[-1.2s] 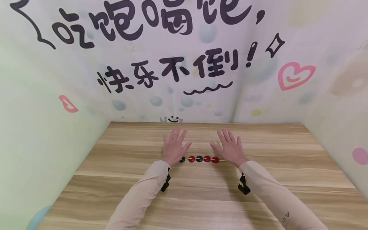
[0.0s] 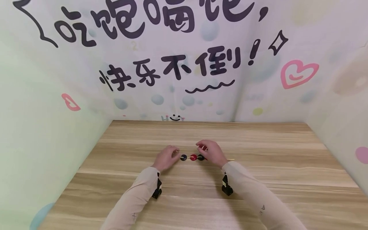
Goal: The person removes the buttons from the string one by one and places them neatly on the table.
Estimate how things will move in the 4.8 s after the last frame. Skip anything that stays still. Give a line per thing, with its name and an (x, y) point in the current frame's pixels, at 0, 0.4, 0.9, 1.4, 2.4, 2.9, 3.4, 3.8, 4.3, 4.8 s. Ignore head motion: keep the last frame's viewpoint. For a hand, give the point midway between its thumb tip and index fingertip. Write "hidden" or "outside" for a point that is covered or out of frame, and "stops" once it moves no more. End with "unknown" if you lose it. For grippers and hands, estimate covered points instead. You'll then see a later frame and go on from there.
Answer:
yellow string: (197, 157) (188, 157) (187, 157) (186, 156) (183, 154) (184, 152) (185, 153) (189, 150) stops
black button: (183, 157) (183, 157) (184, 158) (183, 157) (186, 154) (187, 153) (187, 152) (188, 150) (187, 150) (182, 148)
left hand: (179, 153) (180, 158) (180, 159) (180, 157) (181, 154) (182, 151) (183, 154) (186, 150) (188, 150) (183, 149)
right hand: (196, 147) (189, 153) (187, 157) (186, 157) (186, 153) (187, 152) (187, 151) (188, 150) (189, 150) (191, 150)

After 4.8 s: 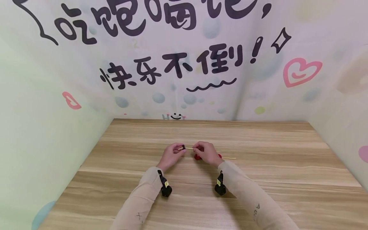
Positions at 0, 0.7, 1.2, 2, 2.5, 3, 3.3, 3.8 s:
black button: (183, 147) (176, 145) (170, 148) (171, 152) stops
left hand: (184, 148) (176, 146) (171, 149) (171, 152) (176, 149) (190, 150) (190, 148) (188, 146)

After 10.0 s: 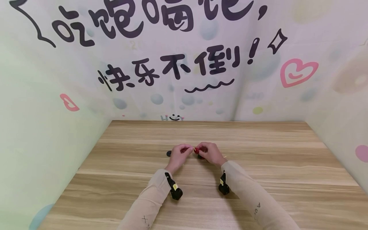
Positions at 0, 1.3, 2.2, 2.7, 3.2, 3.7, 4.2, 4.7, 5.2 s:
red button: (196, 151) (196, 149) (180, 149) (173, 148) (164, 147) (161, 152) stops
left hand: (192, 148) (195, 150) (181, 149) (174, 148) (166, 148) (163, 151) (163, 153) (164, 152) (182, 148)

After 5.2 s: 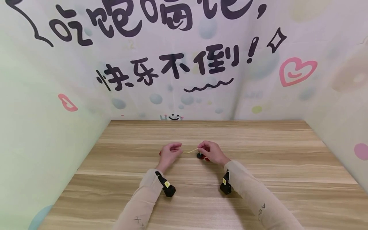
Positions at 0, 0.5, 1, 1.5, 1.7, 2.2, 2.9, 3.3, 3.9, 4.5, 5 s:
left hand: (181, 148) (195, 151) (193, 147) (189, 145) (193, 148) (196, 151) (195, 150) (194, 150) (194, 151) (192, 150) (190, 150)
right hand: (197, 149) (197, 149) (196, 151) (196, 151) (195, 150) (197, 150) (196, 154) (195, 155) (197, 156) stops

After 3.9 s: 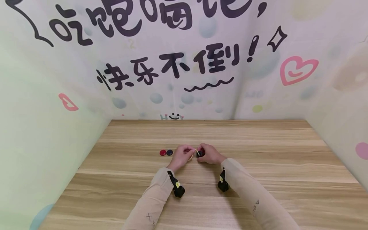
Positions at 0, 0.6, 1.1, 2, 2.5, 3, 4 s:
yellow string: (196, 150) (194, 150) (192, 150) (191, 150) (191, 151) (194, 152) (193, 160)

